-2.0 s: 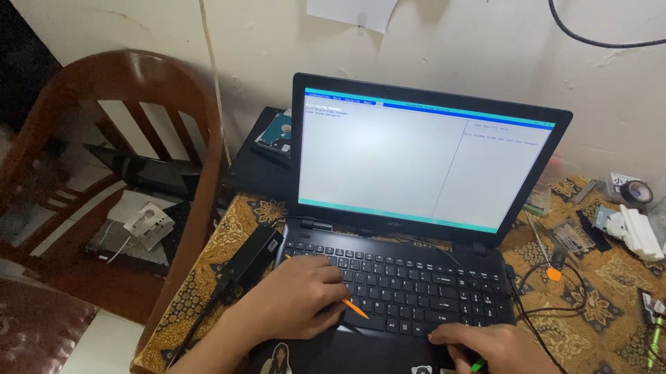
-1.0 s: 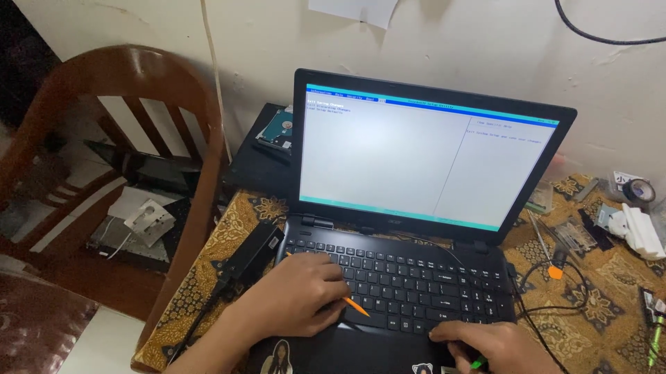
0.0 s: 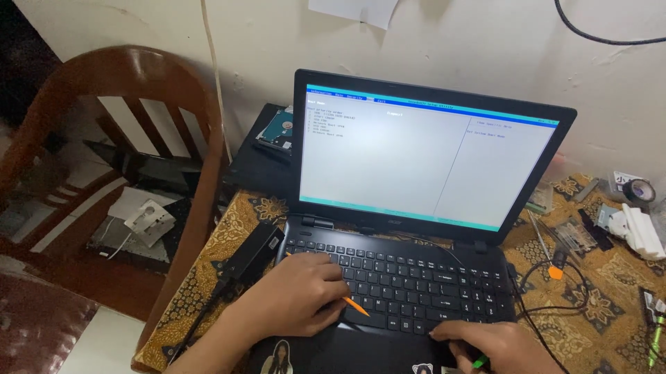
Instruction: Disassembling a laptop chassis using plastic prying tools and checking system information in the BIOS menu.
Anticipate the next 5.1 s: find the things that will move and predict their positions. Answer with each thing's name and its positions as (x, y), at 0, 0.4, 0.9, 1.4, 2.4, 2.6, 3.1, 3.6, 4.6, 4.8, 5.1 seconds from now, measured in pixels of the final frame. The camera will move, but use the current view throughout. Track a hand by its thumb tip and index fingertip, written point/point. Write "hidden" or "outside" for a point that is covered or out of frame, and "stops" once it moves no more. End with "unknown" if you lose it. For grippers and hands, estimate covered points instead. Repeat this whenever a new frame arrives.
green plastic pry tool: (479, 363) (488, 354) (492, 355) (503, 355) (498, 357) (499, 357) (489, 362) (490, 359) (488, 343) stops
right hand: (465, 348)/(433, 332) (467, 341)/(444, 320) (467, 344)/(448, 323) (478, 340)/(458, 327) (473, 342)/(453, 327) (473, 338)/(454, 325) (460, 349)/(442, 338) (464, 343)/(441, 331) (475, 333)/(446, 307) stops

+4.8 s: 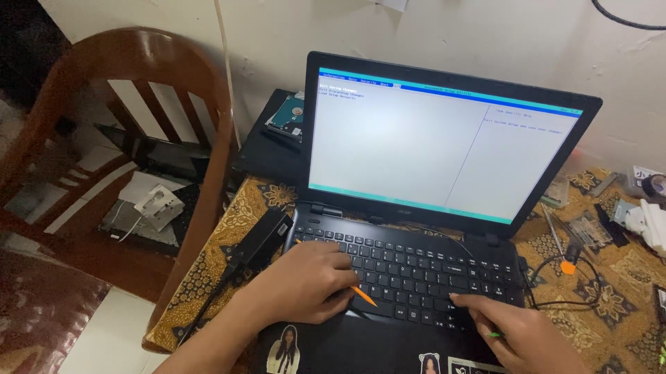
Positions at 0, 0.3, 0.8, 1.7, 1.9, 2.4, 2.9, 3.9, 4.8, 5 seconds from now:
right hand: (483, 325)/(454, 299) (482, 325)/(455, 300) (481, 326)/(453, 299) (474, 318)/(458, 300) stops

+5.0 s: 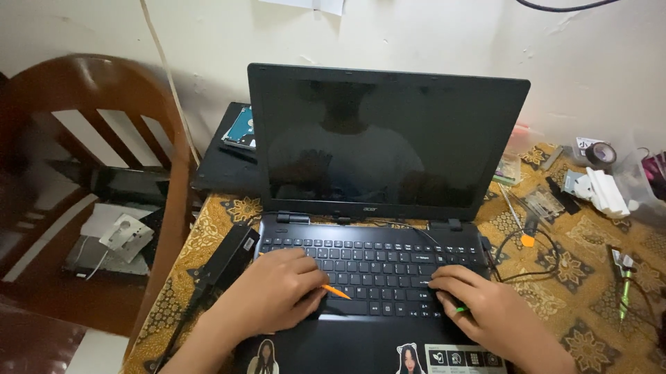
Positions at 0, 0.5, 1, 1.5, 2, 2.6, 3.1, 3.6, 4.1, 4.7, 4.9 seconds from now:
orange plastic spudger: (332, 290) (332, 289) (332, 291) (333, 292) (334, 292) (335, 287) (312, 233) (370, 263) (425, 250) (532, 207) (525, 206)
green plastic pry tool: (461, 309) (461, 309) (461, 309) (460, 310) (461, 309) (466, 308) (524, 251) (430, 298) (498, 248) (546, 213) (542, 213)
left hand: (324, 294)/(325, 288) (324, 293)/(323, 288) (325, 294)/(323, 290) (325, 295)/(323, 290) (325, 294)/(323, 291) (323, 290)/(326, 285) (303, 253)/(312, 228) (362, 282)/(384, 275) (358, 285)/(361, 274) (275, 271)/(278, 271) (265, 272)/(268, 276)
right hand: (442, 302)/(430, 286) (442, 301)/(430, 285) (442, 302)/(430, 285) (442, 301)/(430, 285) (442, 301)/(429, 285) (448, 299)/(435, 284) (512, 251)/(504, 230) (424, 289)/(395, 263) (446, 265)/(427, 246) (515, 219)/(541, 198) (527, 224)/(537, 227)

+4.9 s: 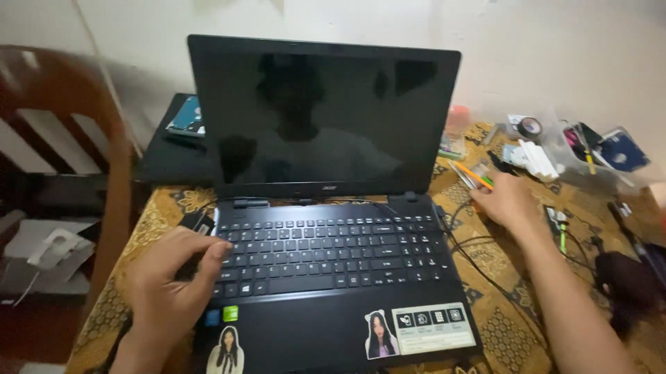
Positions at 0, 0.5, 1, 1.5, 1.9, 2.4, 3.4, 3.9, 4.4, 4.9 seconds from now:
orange plastic spudger: (471, 176) (509, 198) (516, 208) (528, 179) (495, 153) (449, 193) (375, 193) (341, 238) (291, 214) (196, 225)
green plastic pry tool: (487, 181) (525, 203) (531, 212) (541, 186) (509, 159) (468, 194) (389, 192) (372, 240) (332, 236) (306, 225)
small clear plastic screw box: (483, 173) (483, 173) (483, 173) (483, 173) (489, 168) (428, 205) (357, 207) stops
metal tweezers: (463, 178) (493, 198) (497, 201) (508, 206) stops
left hand: (221, 244)/(226, 251) (218, 251)/(222, 257) (218, 243)/(218, 253) (212, 263)/(209, 269) (208, 253)/(207, 260) (238, 266)/(240, 258) (235, 240)/(237, 229) (308, 255)/(304, 241) (294, 221)/(307, 219) (178, 237)/(193, 222)
right hand: (475, 192)/(483, 194) (510, 210)/(518, 220) (522, 221)/(519, 223) (527, 193)/(538, 179) (488, 172)/(507, 154) (433, 223)/(432, 202) (363, 217)/(366, 182) (369, 252)/(351, 249) (322, 251)/(304, 222) (306, 236)/(309, 231)

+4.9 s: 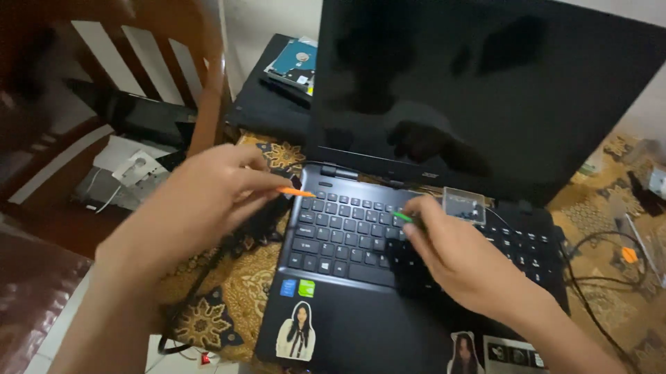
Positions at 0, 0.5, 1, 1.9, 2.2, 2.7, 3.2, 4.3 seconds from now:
orange plastic spudger: (291, 191) (299, 199) (296, 156) (249, 160) (253, 161) (249, 149) (218, 139) (197, 136)
green plastic pry tool: (405, 217) (367, 208) (353, 205) (506, 263) (601, 243) (488, 185) (579, 203) (659, 220)
small clear plastic screw box: (464, 206) (464, 206) (464, 206) (464, 206) (464, 206) (461, 206) (533, 215) (628, 218)
black power adapter brick: (260, 216) (260, 216) (260, 216) (266, 182) (273, 188) (269, 176) (243, 165) (207, 157)
left hand: (273, 200)/(288, 186) (287, 203)/(286, 193) (269, 184)/(293, 173) (275, 206)/(242, 163) (287, 212)/(250, 150) (283, 198)/(266, 147) (263, 191)/(237, 131) (226, 180)/(206, 158)
right hand: (405, 231)/(405, 224) (352, 209)/(349, 206) (337, 213)/(336, 207) (488, 266)/(483, 253) (576, 253)/(574, 235) (459, 224)/(466, 190) (533, 241)/(548, 203) (617, 221)/(650, 213)

